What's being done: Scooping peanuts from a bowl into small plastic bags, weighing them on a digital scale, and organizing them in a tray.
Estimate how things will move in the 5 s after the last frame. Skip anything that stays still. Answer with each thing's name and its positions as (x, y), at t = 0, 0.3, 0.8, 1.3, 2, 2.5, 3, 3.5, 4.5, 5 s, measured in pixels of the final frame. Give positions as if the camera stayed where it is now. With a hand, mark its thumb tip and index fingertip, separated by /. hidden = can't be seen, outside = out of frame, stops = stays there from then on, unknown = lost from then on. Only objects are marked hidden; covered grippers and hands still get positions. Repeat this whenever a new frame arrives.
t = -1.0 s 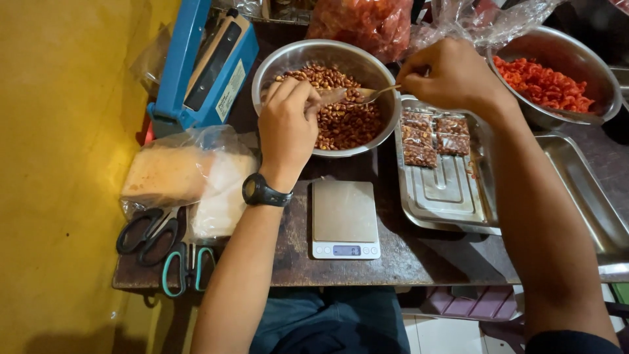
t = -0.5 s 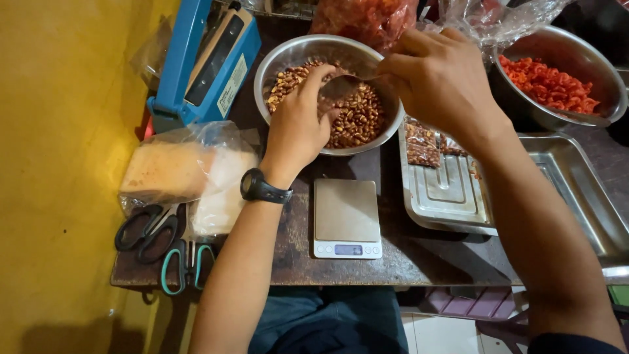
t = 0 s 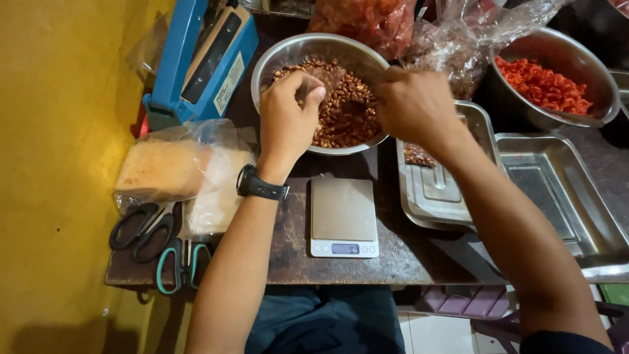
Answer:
gold metal spoon: (376, 103) (375, 111) (391, 83) (387, 81) (389, 84) (384, 89) (363, 88) (373, 102) (376, 112) (373, 112)
small clear plastic bag for peanuts: (319, 81) (323, 87) (328, 91) (328, 93) (327, 91) (336, 96) (330, 99) (324, 83) (366, 168) (351, 196)
left hand: (319, 90)/(319, 94) (323, 95)/(319, 90) (319, 99)/(318, 93) (324, 101)/(320, 91) (320, 96)/(317, 89) (314, 90)/(326, 91) (335, 115)/(329, 70) (338, 100)/(326, 50) (369, 107)/(368, 94) (362, 124)/(358, 120)
right hand: (386, 86)/(378, 95) (378, 106)/(387, 102) (425, 70)/(413, 74) (423, 66)/(405, 70) (425, 68)/(417, 75) (415, 73)/(401, 76) (378, 81)/(375, 78) (394, 88)/(380, 85) (395, 145)/(395, 144) (373, 171)/(376, 168)

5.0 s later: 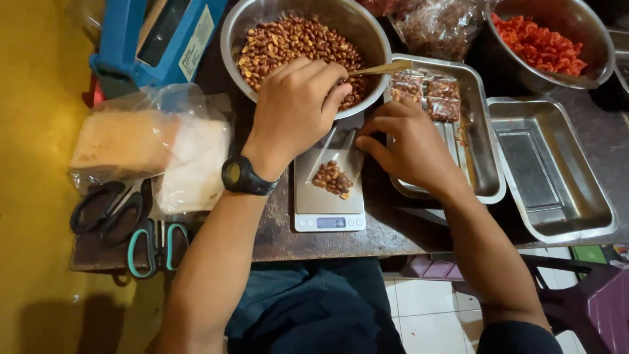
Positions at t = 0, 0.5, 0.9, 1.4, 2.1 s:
small clear plastic bag for peanuts: (335, 167) (337, 167) (337, 167) (336, 168) (365, 152)
left hand: (346, 86)/(341, 82) (339, 83)/(336, 83) (334, 81)/(333, 84) stops
right hand: (358, 140)/(361, 136) (379, 120)/(383, 120) (381, 122)/(382, 123) (351, 149)/(357, 125) (386, 122)/(380, 109)

